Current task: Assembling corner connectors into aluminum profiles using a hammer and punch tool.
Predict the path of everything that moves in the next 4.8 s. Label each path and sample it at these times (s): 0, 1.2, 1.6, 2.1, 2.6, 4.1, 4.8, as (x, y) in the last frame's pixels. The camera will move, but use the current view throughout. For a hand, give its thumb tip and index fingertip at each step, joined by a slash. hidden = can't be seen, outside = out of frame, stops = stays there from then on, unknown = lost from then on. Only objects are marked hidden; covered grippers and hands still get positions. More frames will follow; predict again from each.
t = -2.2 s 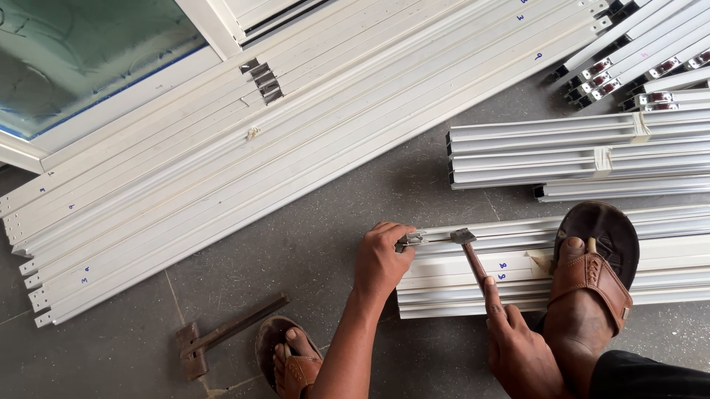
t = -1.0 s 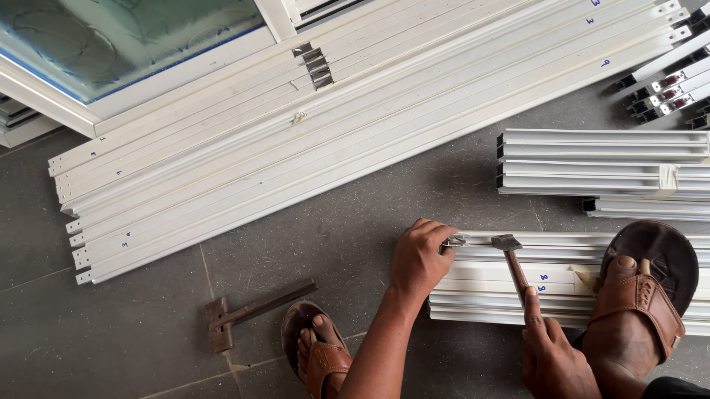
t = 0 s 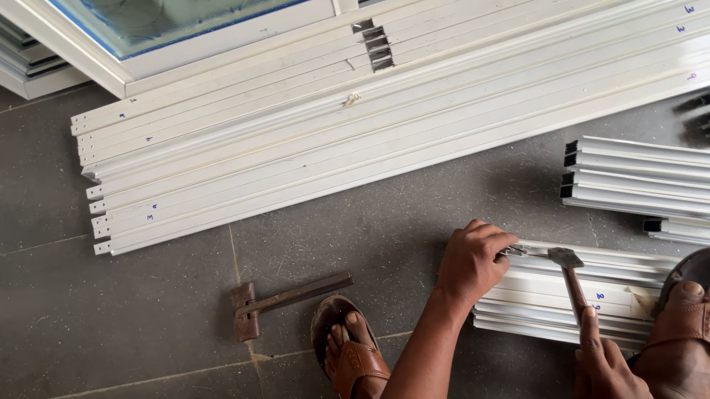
rusty T-shaped punch tool: (274, 301) (274, 301) (274, 301) (274, 301) (274, 301) (269, 296) (450, 222)
small white aluminum connector piece: (514, 250) (510, 244) (507, 244) (505, 245) (504, 246) (393, 223) (393, 223)
left hand: (503, 251)/(513, 239) (498, 248)/(509, 235) (496, 247)/(508, 234) (500, 251)/(505, 234) (499, 248)/(505, 236) (324, 294)/(314, 274) (402, 177)/(418, 230)
right hand: (577, 354)/(592, 309) (572, 353)/(579, 299) (570, 350)/(583, 299) (565, 351)/(580, 292) (558, 357)/(569, 299) (699, 324)/(695, 283) (566, 348)/(564, 236)

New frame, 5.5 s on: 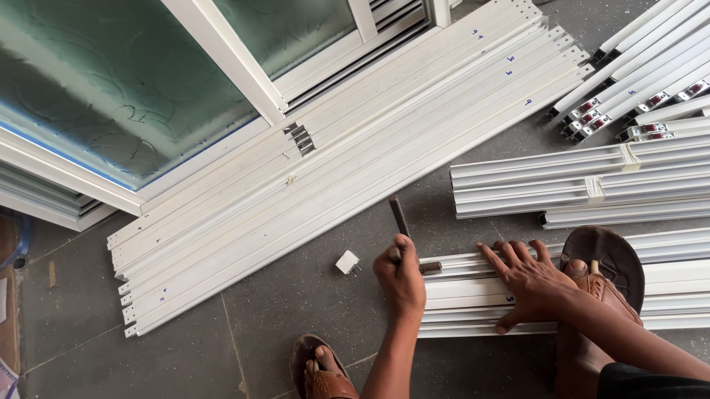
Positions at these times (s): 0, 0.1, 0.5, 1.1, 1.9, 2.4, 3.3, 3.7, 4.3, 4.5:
rusty T-shaped punch tool: (406, 249) (412, 254) (427, 270) (427, 277) (405, 312) (418, 341) (411, 340) (414, 350) (424, 363) (421, 361)
left hand: (400, 234)/(404, 272) (410, 245)/(413, 277) (429, 269)/(400, 244) (425, 288)/(431, 260) (405, 300)/(388, 253) (422, 339)/(405, 287) (418, 325)/(396, 286) (423, 338)/(391, 294) (433, 365)/(431, 336) (431, 358)/(428, 334)

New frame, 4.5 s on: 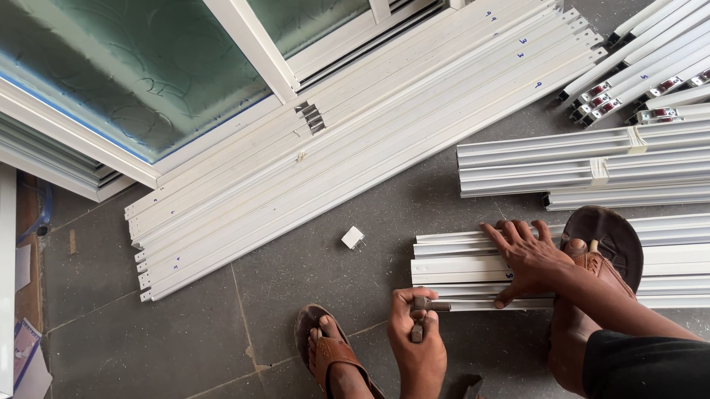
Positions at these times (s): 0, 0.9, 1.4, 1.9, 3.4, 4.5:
rusty T-shaped punch tool: (423, 310) (405, 215) (422, 212) (424, 221) (415, 236) (413, 214)
left hand: (432, 320)/(431, 296) (410, 211)/(386, 178) (431, 202)/(402, 168) (429, 232)/(399, 178) (418, 239)/(407, 200) (417, 219)/(397, 165)

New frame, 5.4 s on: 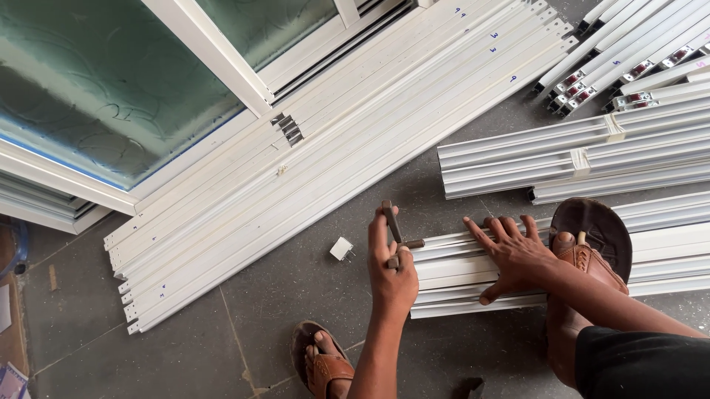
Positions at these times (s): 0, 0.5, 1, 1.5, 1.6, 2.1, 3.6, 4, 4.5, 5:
rusty T-shaped punch tool: (398, 238) (394, 247) (363, 232) (411, 234) (413, 238) (415, 238) (356, 234) (297, 298) (308, 269) (308, 269)
left hand: (397, 251)/(384, 207) (390, 258)/(386, 230) (365, 235)/(329, 197) (417, 233)/(410, 190) (420, 234)/(406, 190) (419, 249)/(421, 215) (356, 248)/(364, 213) (310, 285)/(312, 276) (435, 305)/(407, 247) (429, 292)/(440, 248)
right hand: (487, 313)/(467, 220) (488, 312)/(468, 220) (488, 313)/(467, 218) (489, 313)/(467, 218) (489, 312)/(468, 217) (490, 311)/(468, 217) (489, 313)/(468, 218) (491, 313)/(470, 218) (491, 288)/(500, 218) (603, 385)/(606, 336)

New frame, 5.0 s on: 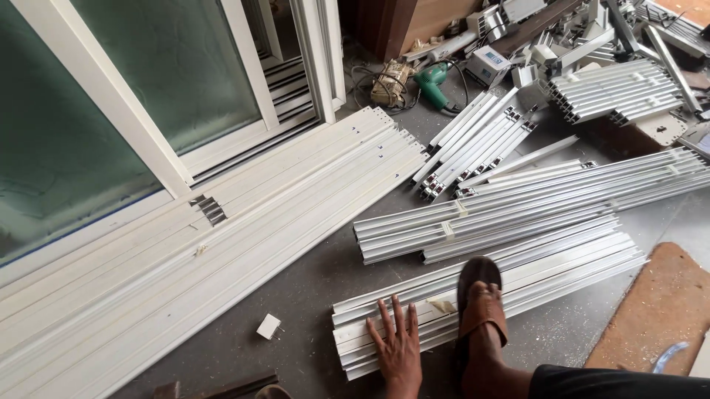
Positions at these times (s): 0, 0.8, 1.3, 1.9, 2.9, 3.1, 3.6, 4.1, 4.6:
long white aluminum profile pair: (513, 306) (532, 346) (542, 351) (553, 341) (617, 335) (615, 332) (645, 312) outside (517, 230)
left hand: (407, 347)/(414, 302) (419, 379)/(389, 355) (421, 384)/(407, 374) (410, 359)/(404, 370) (456, 352)/(456, 337) (464, 355)/(464, 344) (482, 357)/(481, 339) (558, 334)/(536, 306) (387, 241)/(391, 218)
right hand: outside/(545, 358) (529, 352)/(471, 294) (507, 332)/(455, 271) (527, 329)/(478, 268) (642, 271)/(617, 206) (664, 268)/(647, 208) (637, 323)/(599, 339) (688, 243)/(672, 202) (593, 281)/(592, 230)

